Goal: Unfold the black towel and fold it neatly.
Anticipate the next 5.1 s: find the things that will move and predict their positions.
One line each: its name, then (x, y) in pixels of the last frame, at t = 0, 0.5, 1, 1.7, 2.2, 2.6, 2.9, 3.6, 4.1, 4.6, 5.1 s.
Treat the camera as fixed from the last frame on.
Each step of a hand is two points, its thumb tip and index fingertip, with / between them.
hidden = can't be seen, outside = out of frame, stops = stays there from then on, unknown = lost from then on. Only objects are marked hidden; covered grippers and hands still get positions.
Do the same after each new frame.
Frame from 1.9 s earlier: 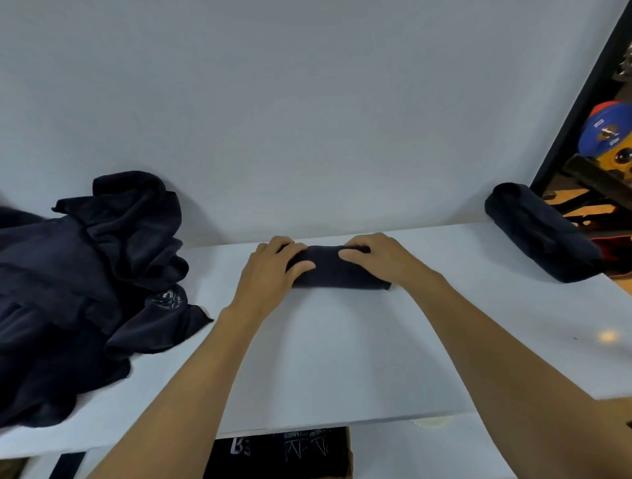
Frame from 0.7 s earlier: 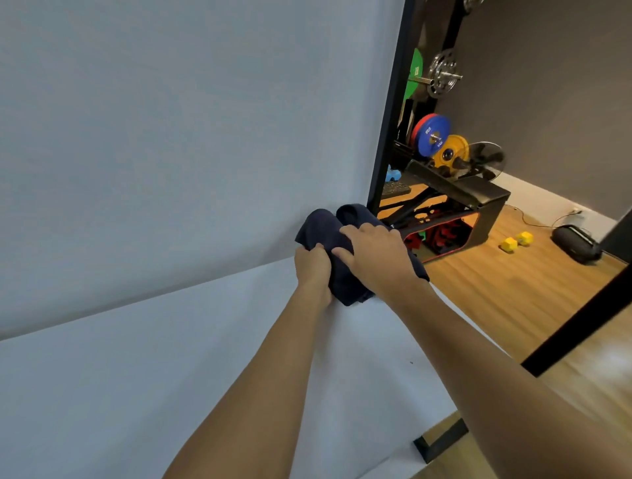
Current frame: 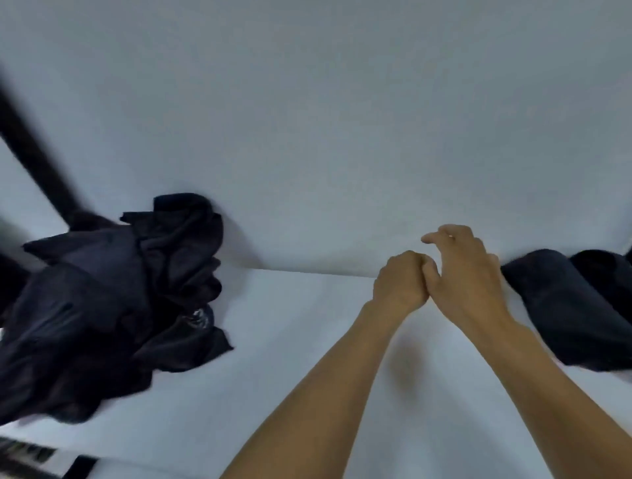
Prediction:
black towel: (99, 286) (58, 314) (79, 302) (237, 195) (357, 224) (415, 194) (401, 216) (415, 208) (428, 69) outside outside
left hand: (417, 279)/(431, 287) (113, 281)/(104, 268) (90, 249)/(91, 246) (93, 12)/(122, 26) outside (360, 140)/(362, 149) (375, 155)/(393, 156) (329, 109)/(339, 132) outside unknown
right hand: (431, 260)/(424, 240) (120, 298)/(118, 272) (123, 237)/(119, 233) (302, 16)/(316, 37) (322, 44)/outside outside outside outside/(545, 30) outside unknown

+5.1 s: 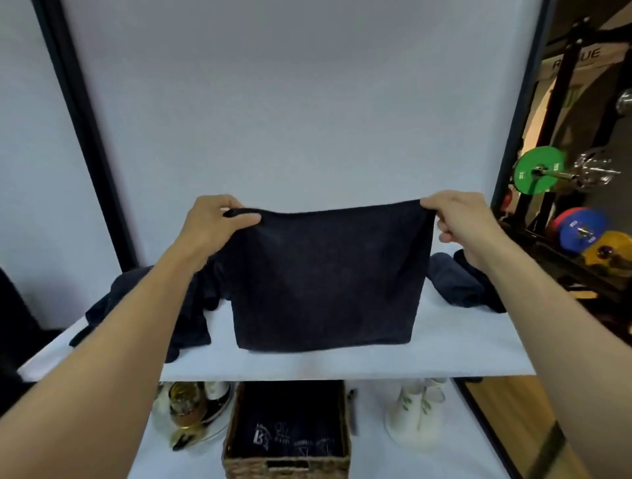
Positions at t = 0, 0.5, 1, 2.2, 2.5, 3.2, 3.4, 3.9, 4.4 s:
black towel: (326, 278) (326, 319) (332, 329) (324, 338) (326, 342) (328, 328) (327, 331) (327, 338) (325, 330)
left hand: (260, 215)/(249, 221) (272, 270)/(272, 269) (271, 277)/(275, 278) (277, 286)/(276, 288) (277, 305)/(271, 299) (280, 297)/(278, 300) (282, 299)/(282, 303) (284, 292)/(281, 293) (287, 279)/(287, 282)
right hand: (424, 203)/(425, 211) (381, 260)/(382, 268) (375, 276)/(371, 279) (369, 270)/(373, 274) (356, 276)/(354, 277) (380, 284)/(379, 286) (379, 281)/(379, 282) (371, 284)/(378, 288) (369, 276)/(374, 278)

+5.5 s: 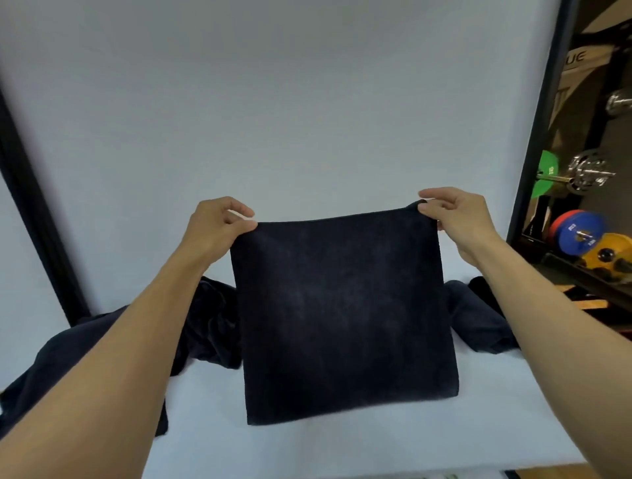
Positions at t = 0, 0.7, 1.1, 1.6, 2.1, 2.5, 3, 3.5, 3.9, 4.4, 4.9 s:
black towel: (344, 314) (342, 386) (343, 388) (342, 389) (340, 386) (341, 386) (342, 298) (353, 276) (361, 365) (354, 350) (352, 356)
left hand: (254, 222)/(253, 217) (266, 454)/(275, 454) (271, 419)/(263, 420) (248, 461)/(259, 454) (238, 454)/(245, 441) (263, 452)/(261, 430) (233, 253)/(235, 242) (256, 193)/(257, 199) (257, 380)/(259, 395) (279, 308)/(283, 313) (290, 331)/(284, 330)
right hand: (421, 206)/(418, 194) (458, 430)/(433, 400) (435, 401)/(432, 400) (450, 432)/(442, 430) (449, 435)/(432, 414) (447, 418)/(439, 415) (447, 260)/(442, 262) (449, 195)/(442, 193) (473, 361)/(486, 371) (425, 309)/(428, 310) (397, 332)/(412, 336)

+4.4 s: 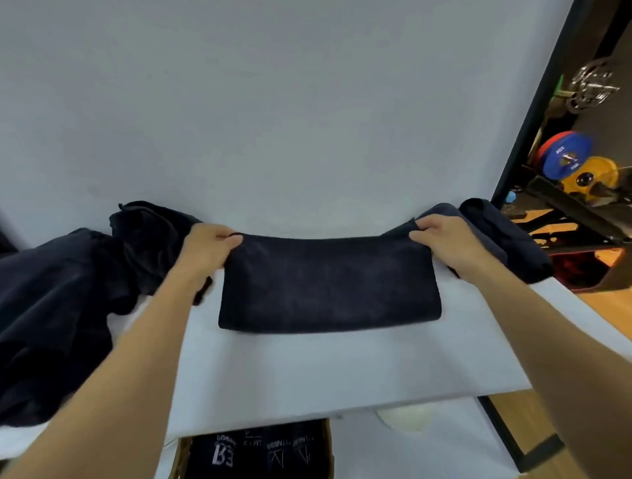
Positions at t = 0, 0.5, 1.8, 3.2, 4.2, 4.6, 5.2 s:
black towel: (330, 282) (327, 288) (290, 204) (309, 323) (304, 326) (306, 326) (311, 316)
left hand: (241, 239)/(246, 244) (257, 263)/(251, 262) (248, 147)/(251, 119) (268, 397)/(266, 387) (267, 363)/(267, 366) (285, 405)/(281, 372) (286, 334)/(284, 338)
right hand: (412, 236)/(415, 237) (378, 262)/(394, 265) (362, 138)/(348, 133) (373, 386)/(355, 355) (352, 394)/(349, 380) (350, 378)/(346, 366) (342, 353)/(342, 341)

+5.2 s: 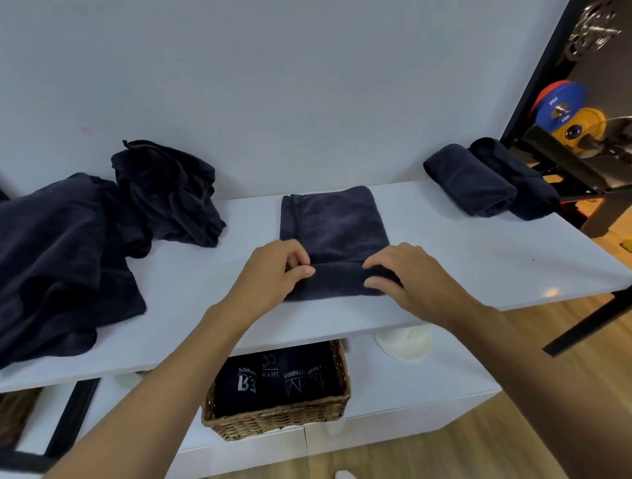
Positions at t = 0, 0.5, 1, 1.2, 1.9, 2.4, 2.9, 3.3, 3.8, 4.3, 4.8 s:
black towel: (334, 247) (332, 242) (325, 242) (324, 244) (327, 224) (322, 206) (370, 193) (433, 168) (430, 190) (432, 181) (434, 172)
black towel: (169, 193) (169, 193) (169, 193) (169, 193) (169, 193) (169, 193) (169, 193) (169, 193) (169, 193) (184, 207) (170, 133)
left hand: (311, 264)/(309, 268) (312, 274)/(314, 270) (300, 256)/(297, 257) (307, 284)/(296, 258) (315, 235)/(310, 214) (299, 187)/(291, 195) (365, 182)/(339, 167) (437, 171)/(418, 159) unknown
right hand: (366, 278)/(364, 269) (359, 288)/(355, 263) (349, 267)/(350, 257) (346, 265)/(344, 247) (337, 215)/(336, 215) (331, 216)/(336, 206) (367, 192)/(375, 207) (445, 165)/(443, 168) (406, 136)/(400, 129) (153, 173)/(169, 158) outside/(155, 10)

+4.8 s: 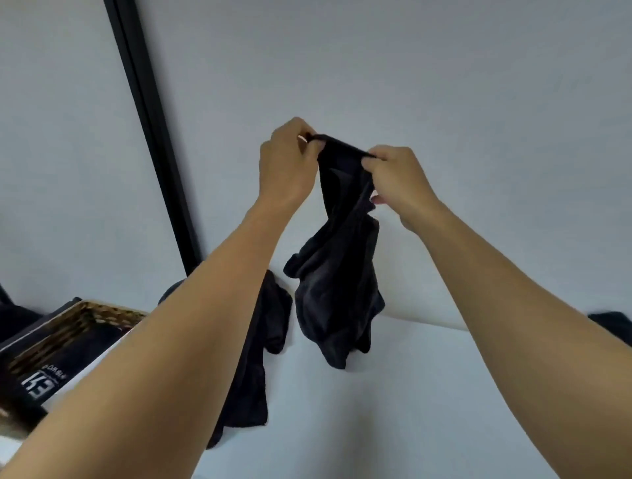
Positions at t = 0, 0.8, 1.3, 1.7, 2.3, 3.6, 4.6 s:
black towel: (338, 262) (419, 241) (478, 277) (475, 299) (486, 62) (395, 417) (397, 409)
left hand: (316, 141)/(317, 144) (403, 12)/(403, 17) (452, 243)/(442, 235) (365, 193)/(353, 192) outside (325, 294)/(326, 300) (302, 453)/(277, 451)
right hand: (369, 164)/(361, 175) (538, 208)/(520, 193) (578, 61)/(565, 77) outside outside (511, 312)/(536, 325) outside

